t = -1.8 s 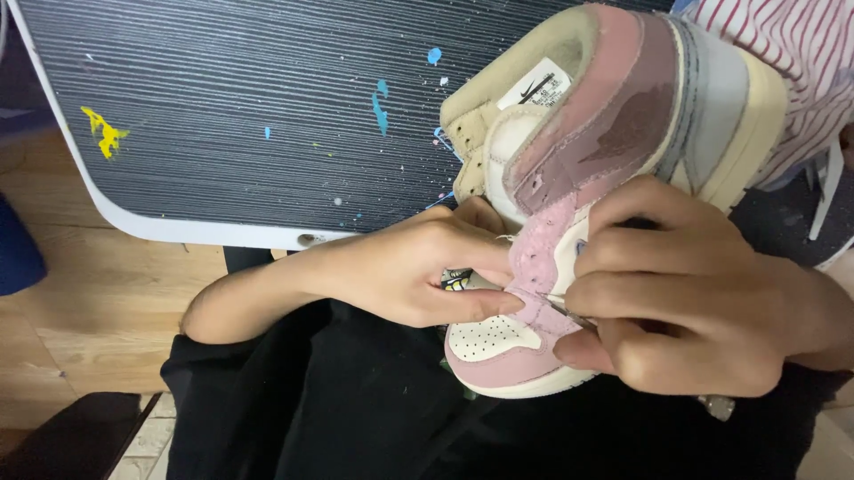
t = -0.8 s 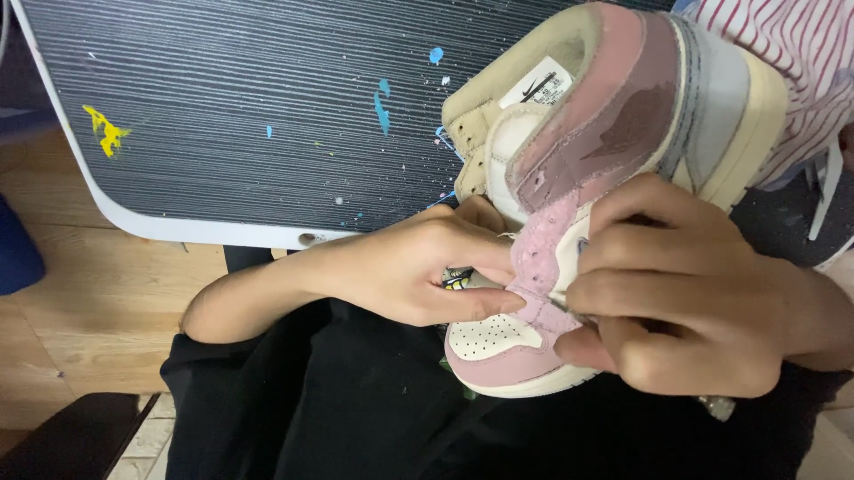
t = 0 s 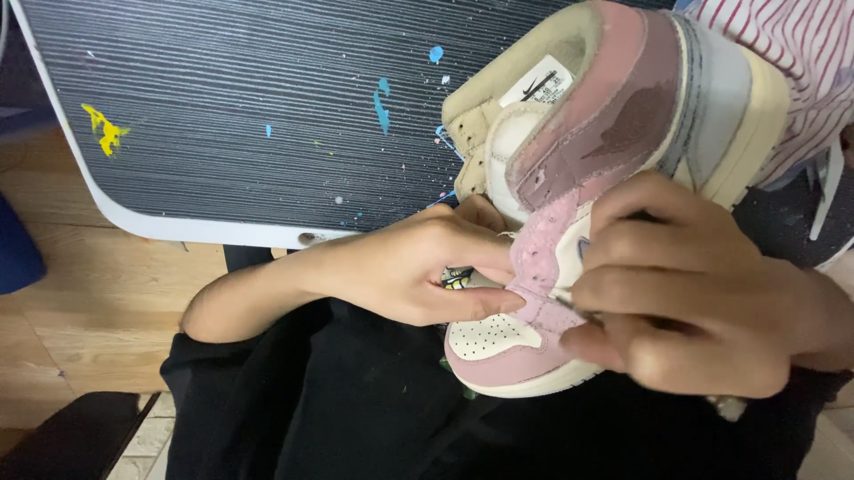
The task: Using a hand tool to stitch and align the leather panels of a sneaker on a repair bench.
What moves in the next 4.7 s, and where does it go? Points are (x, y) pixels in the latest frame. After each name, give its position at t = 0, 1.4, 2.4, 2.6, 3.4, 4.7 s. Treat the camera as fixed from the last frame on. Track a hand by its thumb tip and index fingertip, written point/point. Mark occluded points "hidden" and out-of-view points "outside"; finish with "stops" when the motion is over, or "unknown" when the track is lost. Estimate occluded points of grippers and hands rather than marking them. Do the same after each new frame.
thin metal stitching awl: (646, 357) (644, 357) (729, 301) (728, 313) (711, 309) (662, 333)
left hand: (524, 309)/(538, 303) (525, 308)/(497, 306) (522, 286)/(484, 304) (550, 291)/(502, 314) (534, 289)/(528, 303) (530, 309)/(554, 304)
right hand: (552, 336)/(659, 338) (566, 345)/(664, 349) (690, 256)/(693, 293) (695, 297)/(662, 301) (642, 286)/(659, 306) (590, 315)/(620, 308)

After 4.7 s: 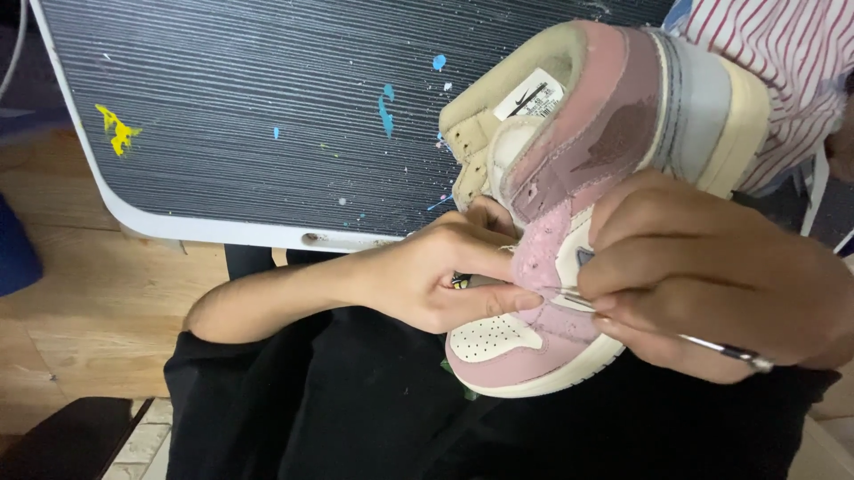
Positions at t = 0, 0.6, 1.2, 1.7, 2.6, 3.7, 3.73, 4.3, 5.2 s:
left hand: (530, 307)/(554, 303) (530, 302)/(548, 302) (529, 304)/(541, 308) (533, 304)/(526, 315) (528, 303)/(532, 309) (531, 299)/(499, 310) (531, 300)/(504, 311) (532, 302)/(503, 311) (533, 299)/(531, 310)
right hand: (590, 312)/(619, 305) (587, 303)/(607, 304) (591, 306)/(632, 311) (606, 317)/(624, 311) (598, 310)/(605, 302) (600, 306)/(598, 301) (603, 309)/(601, 303) (614, 323)/(609, 311) (610, 310)/(609, 305)

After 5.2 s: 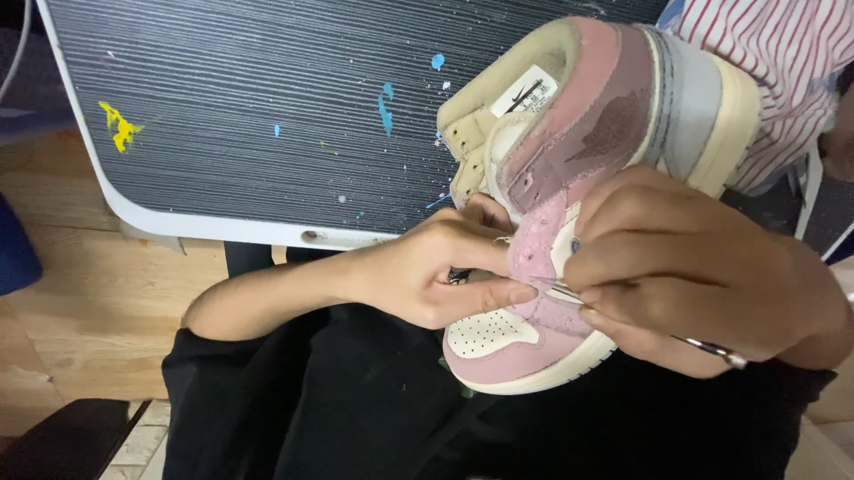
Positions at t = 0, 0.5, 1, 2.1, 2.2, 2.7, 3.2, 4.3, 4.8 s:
thin metal stitching awl: (640, 320) (647, 321) (650, 320) (653, 318) (650, 318) (649, 317) (655, 317) stops
left hand: (530, 296)/(528, 307) (530, 298)/(512, 310) (528, 297)/(523, 308) (524, 291)/(545, 296) (526, 291)/(542, 300) (526, 290)/(539, 302) (527, 291)/(537, 301) (527, 294)/(552, 291) (524, 293)/(537, 300)
right hand: (606, 306)/(605, 300) (604, 313)/(612, 304) (591, 309)/(601, 307) (592, 310)/(605, 312) (589, 319)/(603, 300) (584, 310)/(596, 297) (582, 304)/(602, 297) (582, 305)/(612, 304) (593, 295)/(608, 291)

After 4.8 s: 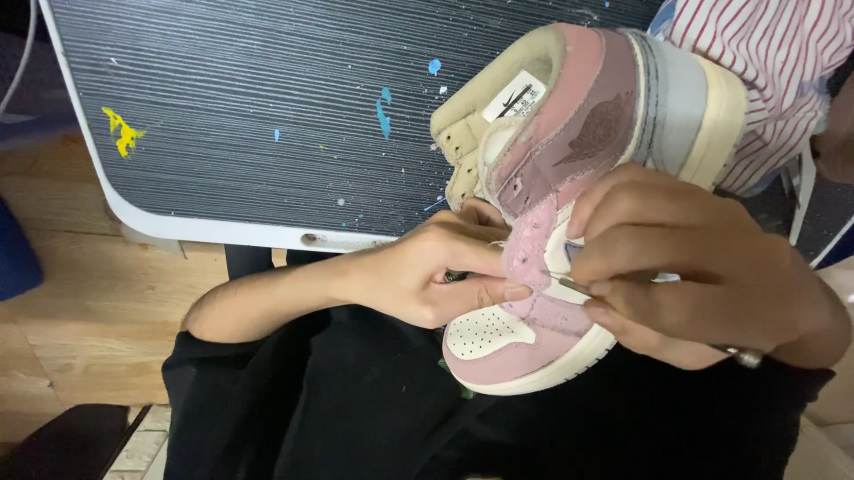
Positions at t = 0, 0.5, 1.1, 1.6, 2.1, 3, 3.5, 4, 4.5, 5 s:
left hand: (520, 295)/(533, 302) (521, 294)/(533, 302) (522, 293)/(517, 306) (520, 294)/(537, 300) (521, 293)/(510, 309) (519, 294)/(522, 305) (522, 292)/(513, 308) (519, 292)/(526, 305) (522, 291)/(497, 307) (522, 291)/(486, 306)
right hand: (587, 296)/(601, 291) (578, 298)/(603, 295) (576, 300)/(601, 297) (575, 299)/(603, 301) (572, 301)/(591, 298) (568, 294)/(596, 296) (572, 293)/(591, 291) (572, 295)/(603, 294) (572, 286)/(614, 288) (573, 290)/(619, 294)

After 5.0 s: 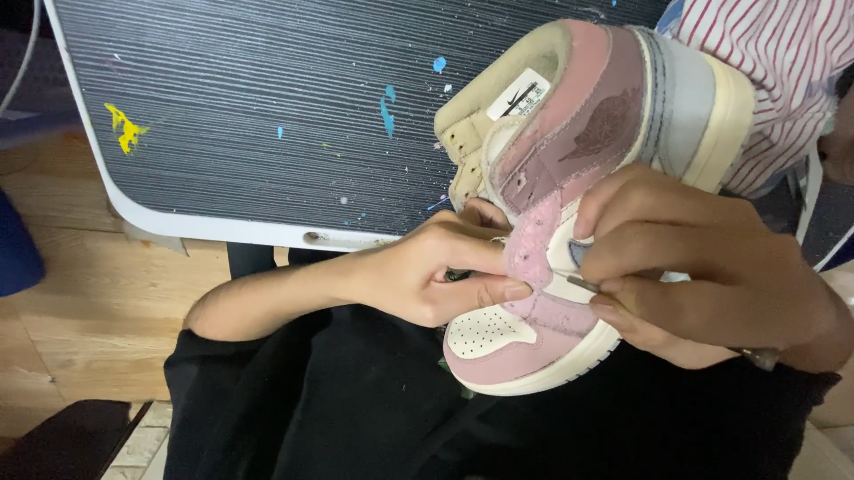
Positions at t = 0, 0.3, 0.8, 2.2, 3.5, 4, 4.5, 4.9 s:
thin metal stitching awl: (663, 316) (642, 319) (632, 325) (711, 286) (648, 316) (649, 322) (651, 322) (657, 323)
left hand: (525, 291)/(489, 306) (524, 293)/(513, 305) (523, 290)/(514, 306) (528, 281)/(495, 296) (534, 300)/(549, 304) (533, 299)/(544, 306) (527, 298)/(538, 305) (533, 297)/(545, 306)
right hand: (577, 291)/(624, 295) (571, 301)/(606, 300) (562, 312)/(596, 318) (645, 282)/(661, 298) (575, 306)/(605, 298) (574, 298)/(608, 307) (575, 299)/(612, 303) (577, 300)/(629, 312)

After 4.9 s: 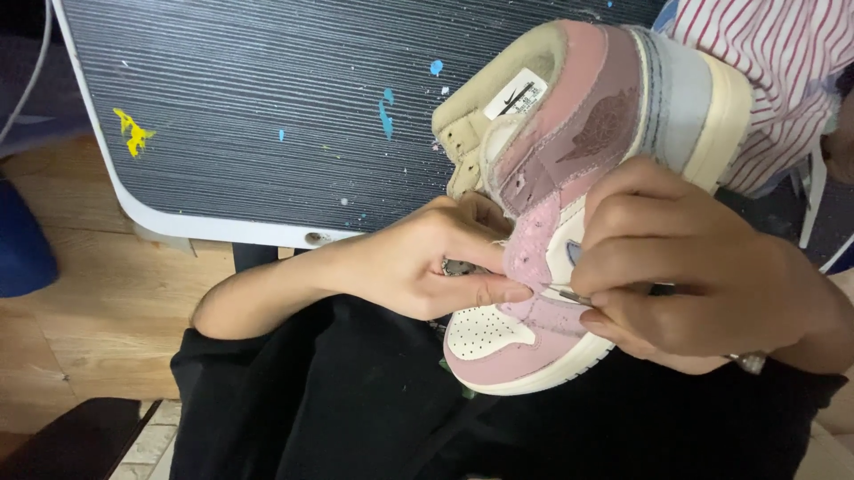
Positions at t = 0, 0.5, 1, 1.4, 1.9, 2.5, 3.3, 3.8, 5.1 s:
thin metal stitching awl: (653, 324) (652, 323) (648, 321) (640, 322) (677, 296) (707, 280) (695, 289) (616, 314) (646, 322)
left hand: (529, 298)/(542, 307) (531, 297)/(540, 308) (531, 296)/(543, 304) (528, 296)/(543, 306) (529, 296)/(526, 274) (536, 262)/(529, 230) (401, 227)/(428, 241) (511, 290)/(512, 267) (506, 290)/(510, 285)
right hand: (574, 301)/(625, 313) (570, 298)/(621, 313) (564, 305)/(607, 304) (564, 305)/(606, 312) (607, 297)/(614, 285) (655, 283)/(634, 270) (638, 290)/(622, 279) (553, 299)/(578, 299) (575, 299)/(582, 296)

